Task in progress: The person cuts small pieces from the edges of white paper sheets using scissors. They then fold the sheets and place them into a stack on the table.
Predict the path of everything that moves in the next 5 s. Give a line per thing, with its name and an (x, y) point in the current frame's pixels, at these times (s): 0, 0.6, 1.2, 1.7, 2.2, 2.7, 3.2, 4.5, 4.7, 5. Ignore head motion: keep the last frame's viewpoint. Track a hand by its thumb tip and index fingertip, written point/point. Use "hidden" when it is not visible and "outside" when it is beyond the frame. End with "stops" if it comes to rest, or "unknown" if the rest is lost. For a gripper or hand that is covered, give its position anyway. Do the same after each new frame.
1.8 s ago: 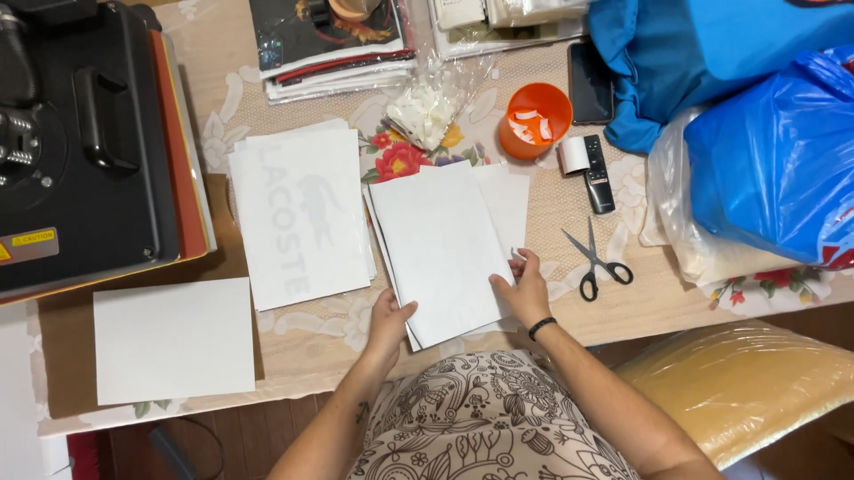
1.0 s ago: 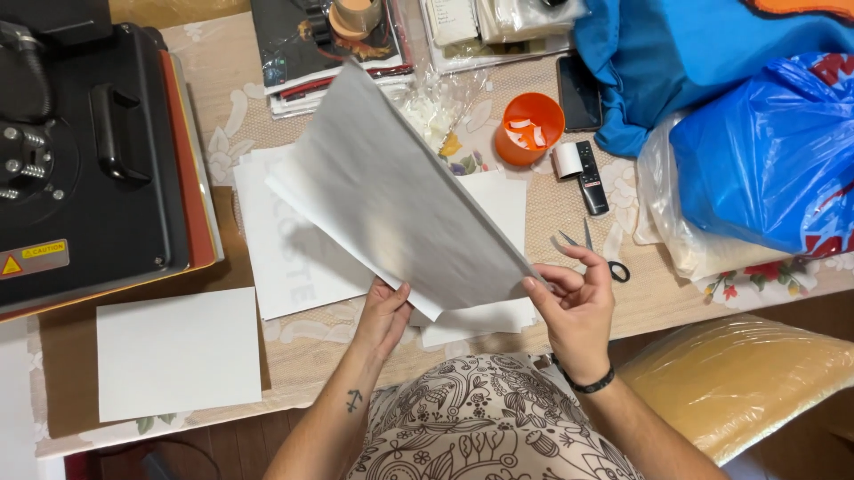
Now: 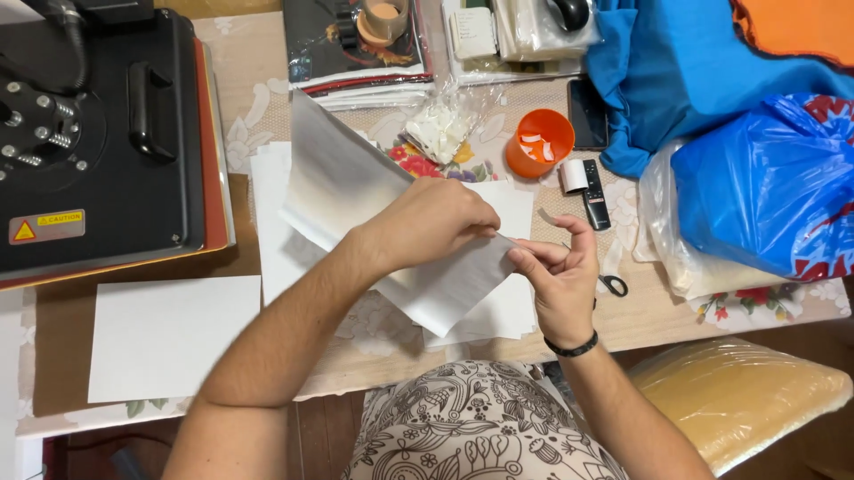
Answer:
white paper sheets with dark inner side: (380, 213) (365, 190) (369, 187) (367, 199) (370, 207) (424, 199) (414, 258) (428, 249) stops
black-handled scissors: (607, 280) (607, 280) (607, 280) (607, 280) (607, 280) (607, 280) (607, 280) hidden hidden (584, 266)
small translucent tape piece: (547, 216) (502, 232) (497, 225) hidden hidden hidden hidden hidden hidden hidden
left hand: (491, 234)/(485, 236) (489, 224)/(490, 227) (489, 220)/(490, 223) (491, 217)/(485, 221) (498, 214)/(506, 225) (381, 106)/(386, 100) (337, 225)/(333, 228) (538, 203)/(538, 195) (529, 212)/(530, 217) (527, 213)/(530, 223)
right hand: (516, 252)/(556, 222) (505, 237)/(507, 236) (503, 232)/(508, 229) (510, 221)/(520, 219) (528, 221)/(530, 222) (614, 189)/(651, 154) (561, 151)/(562, 141) (572, 212)/(561, 209) (584, 221)/(569, 206) (582, 283)/(587, 267)

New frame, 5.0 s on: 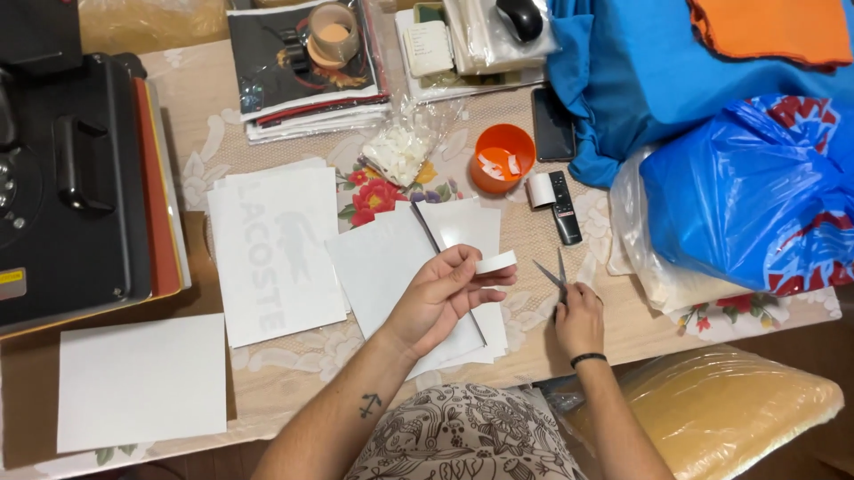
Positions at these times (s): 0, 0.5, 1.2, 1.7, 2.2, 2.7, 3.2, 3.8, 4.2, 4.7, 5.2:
black-handled scissors: (562, 284) (572, 296) (519, 335) (514, 326) (520, 327) (524, 328) (541, 317) (543, 295) stops
small white tape strip: (496, 261) (475, 261) (494, 258) (493, 259) (499, 263) (504, 266) (493, 270) (473, 295) (453, 342) (448, 358) (461, 353)
left hand: (474, 257)/(479, 266) (454, 262)/(456, 268) (481, 260)/(478, 262) (479, 258)/(479, 261) (487, 262)/(489, 265) (492, 264)/(493, 268) (487, 266)/(487, 271) (470, 293)/(468, 297) (438, 346)/(448, 353) (439, 366)/(441, 364) (458, 350)/(465, 351)
right hand: (562, 302)/(566, 284) (567, 319)/(577, 291) (498, 352)/(504, 337) (498, 344)/(502, 328) (502, 343)/(506, 331) (505, 345)/(510, 334) (516, 335)/(530, 314) (492, 320)/(497, 281) (466, 334)/(471, 320) (457, 348)/(463, 339) (477, 340)/(470, 357)

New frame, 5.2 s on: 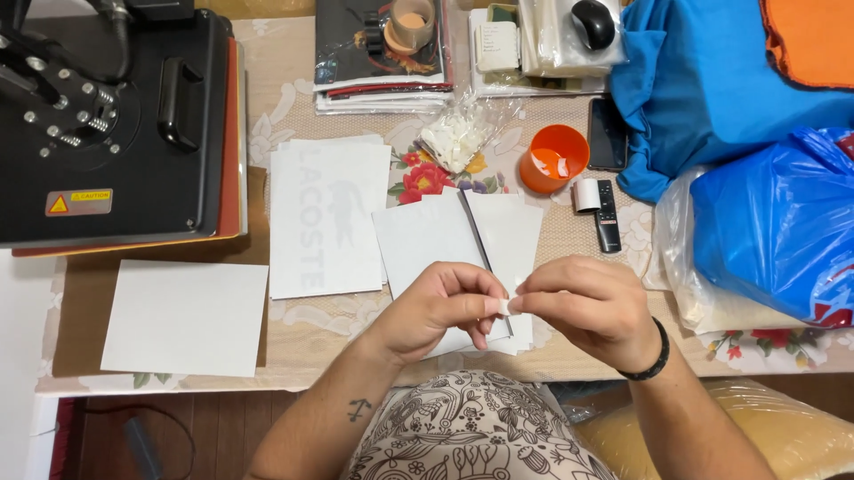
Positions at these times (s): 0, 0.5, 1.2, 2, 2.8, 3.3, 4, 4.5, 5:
white paper sheets with dark inner side: (430, 251) (430, 251) (445, 276) (440, 280) (442, 285) (442, 283) (440, 284) (441, 288) (434, 276)
small white tape strip: (506, 307) (547, 293) (495, 228) (502, 199) (490, 211) (490, 213) hidden hidden hidden
left hand: (501, 307)/(506, 310) (488, 181)/(478, 175) (437, 215)/(423, 204) (484, 208)/(482, 206) (483, 206)/(487, 208) (481, 207)/(485, 209) (483, 211)/(487, 213) (480, 214)/(483, 209) (447, 185)/(446, 180)
right hand: (526, 293)/(517, 307) (553, 308)/(551, 297) (482, 259)/(498, 230) (484, 224)/(505, 207) (490, 217)/(495, 216) (493, 220)/(496, 219) (491, 221)/(495, 216) (485, 219)/(483, 219) (515, 293)/(514, 279)

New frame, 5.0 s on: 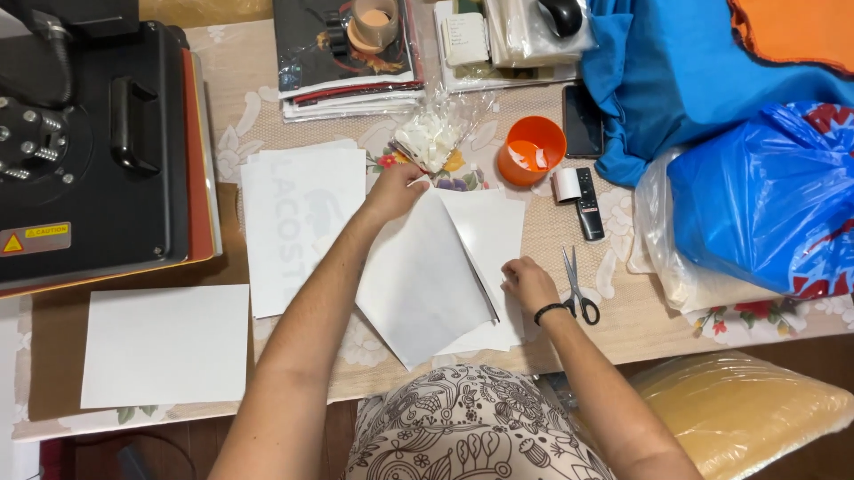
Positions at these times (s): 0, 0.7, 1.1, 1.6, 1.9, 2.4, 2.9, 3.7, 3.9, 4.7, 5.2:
white paper sheets with dark inner side: (423, 277) (402, 255) stops
small white tape piece: hidden (483, 248) (452, 302) (410, 322) (383, 332) (382, 330) (473, 305) (384, 287) (395, 272) (465, 280) (495, 345)
left hand: (428, 184)/(427, 178) (470, 262)/(472, 240) (434, 300)/(437, 302) (395, 317)/(399, 315) (366, 330)/(372, 328) (362, 347)/(363, 339) (458, 306)/(466, 311) (379, 294)/(384, 293) (384, 279)/(388, 276) (450, 283)/(452, 285) (476, 364)/(490, 347)
right hand: (506, 286)/(504, 272) (495, 257)/(495, 241) (475, 303)/(466, 295) (420, 327)/(418, 325) (391, 337)/(392, 336) (396, 328)/(395, 331) (487, 307)/(482, 312) (479, 158)/(478, 162) (497, 223)/(448, 259) (601, 419)/(576, 443) (499, 327)/(491, 336)

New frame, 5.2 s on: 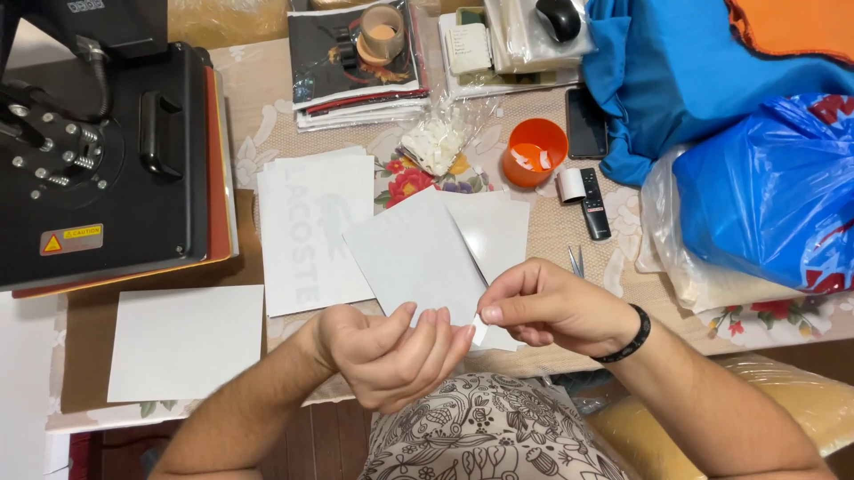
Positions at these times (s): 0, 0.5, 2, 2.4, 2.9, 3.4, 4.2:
white paper sheets with dark inner side: (416, 264) (419, 269) (393, 213) (370, 236) (368, 266) (374, 278) (382, 276)
small white tape piece: (478, 329) (506, 257) (513, 224) (510, 223) (496, 249) (489, 264) hidden
left hand: (453, 342)/(469, 327) (454, 307)/(458, 286) (456, 266)/(457, 236) (478, 256)/(464, 253) (470, 255)/(471, 251) (472, 263)/(477, 258) (476, 256)/(481, 252)
right hand: (486, 315)/(480, 325) (504, 276)/(510, 259) (492, 265)/(516, 230) (492, 263)/(515, 228) (500, 249)/(500, 243) (494, 270)/(501, 268) (501, 264)/(503, 257)

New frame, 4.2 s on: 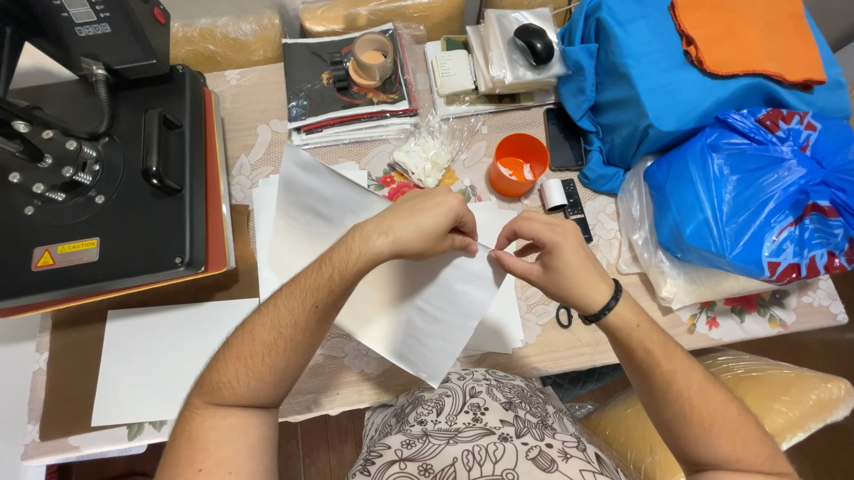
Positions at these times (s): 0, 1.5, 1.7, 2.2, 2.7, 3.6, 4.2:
white paper sheets with dark inner side: (387, 271) (390, 268) (392, 267) (389, 268) (373, 234) (375, 250) (373, 248)
left hand: (474, 249)/(478, 247) (475, 252)/(478, 247) (479, 254)/(482, 250) (480, 256)/(483, 252) (483, 247)/(482, 247) (495, 253)/(502, 252) (480, 217)/(485, 215)
right hand: (497, 256)/(498, 250) (504, 263)/(507, 258) (499, 263)/(505, 254) (497, 260)/(502, 254) (514, 239)/(517, 243) (532, 248)/(536, 250) (564, 227)/(578, 184)

